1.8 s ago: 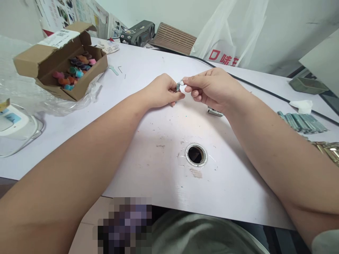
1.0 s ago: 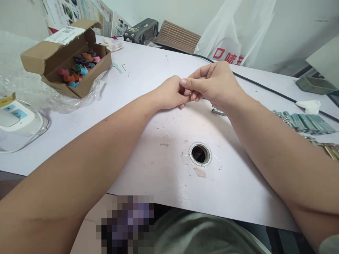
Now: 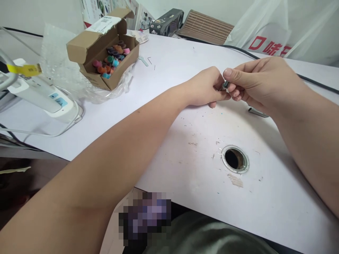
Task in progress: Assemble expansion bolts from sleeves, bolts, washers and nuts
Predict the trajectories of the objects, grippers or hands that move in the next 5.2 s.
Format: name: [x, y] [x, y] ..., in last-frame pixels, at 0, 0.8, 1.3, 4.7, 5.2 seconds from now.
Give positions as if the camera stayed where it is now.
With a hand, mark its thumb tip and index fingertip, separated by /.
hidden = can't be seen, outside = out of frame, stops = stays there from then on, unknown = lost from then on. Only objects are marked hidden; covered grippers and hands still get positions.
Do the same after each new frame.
silver expansion bolt with sleeve: [225, 85] [225, 87] [227, 85] outside [174, 4]
left hand: [231, 103]/[226, 99] [226, 97]/[224, 99] [228, 97]/[218, 104] [192, 24]/[197, 23] [196, 8]/[196, 17]
right hand: [217, 73]/[227, 85] [221, 80]/[222, 89] [229, 82]/[227, 86] unknown

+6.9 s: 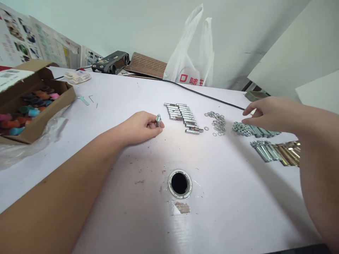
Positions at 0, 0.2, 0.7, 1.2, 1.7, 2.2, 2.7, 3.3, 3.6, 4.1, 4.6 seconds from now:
silver hex nut: hidden hidden hidden hidden hidden hidden hidden [153, 117] [157, 117] [156, 117] [159, 122]
right hand: [244, 120]/[247, 115] [235, 120]/[242, 121] [233, 125]/[243, 127] [226, 123]/[236, 124] [228, 123]/[238, 124] [230, 117]/[238, 122] unknown

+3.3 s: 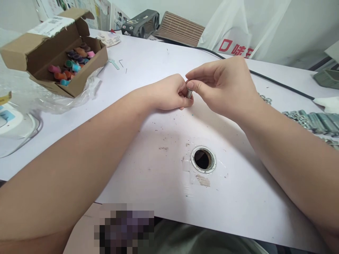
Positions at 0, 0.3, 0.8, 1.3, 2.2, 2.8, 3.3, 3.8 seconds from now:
silver hex nut: [188, 82] [193, 82] [190, 83] [192, 90] [193, 88] [191, 87] stops
right hand: [187, 90]/[184, 87] [182, 89]/[189, 82] [183, 90]/[187, 85] [189, 88]/[197, 92] unknown

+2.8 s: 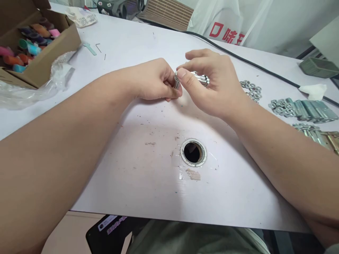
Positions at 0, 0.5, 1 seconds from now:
right hand: [181, 73]/[184, 86] [183, 65]/[187, 87] [180, 82]/[178, 89]

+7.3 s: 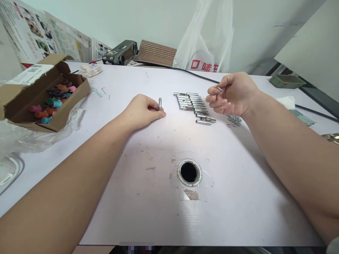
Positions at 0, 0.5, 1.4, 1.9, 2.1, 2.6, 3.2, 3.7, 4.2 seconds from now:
silver threaded bolt: [160, 104] [160, 104] [161, 103] [168, 108] [168, 106] [164, 109] [160, 103] stops
brownish metal sleeve: [207, 119] [207, 119] [209, 112] [177, 104] [177, 102] [165, 101] [160, 104] stops
flat silver washer: [219, 89] hidden hidden hidden hidden hidden [169, 90] [158, 102] [160, 103]
right hand: [210, 85]/[221, 91] [214, 111]/[225, 108] [214, 115]/[221, 112] [180, 103]/[199, 102] [182, 102]/[202, 99] [171, 95]/[183, 96] [164, 92]/[168, 89] [154, 98]/[160, 102] [155, 94]/[163, 99]

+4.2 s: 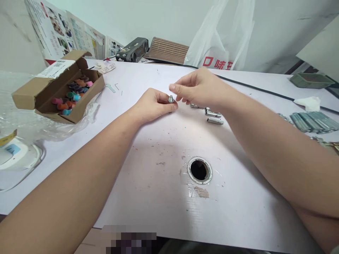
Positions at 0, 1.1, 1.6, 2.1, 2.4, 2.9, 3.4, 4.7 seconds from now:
small spring washer: hidden hidden [241, 115] [182, 91] [173, 98] stops
right hand: [168, 89]/[175, 95] [242, 117]/[241, 116] [243, 114]/[248, 115] [175, 87]/[182, 97] [169, 94]/[175, 103] [239, 101]/[246, 100] [242, 93]/[243, 93] [265, 111]/[275, 113]

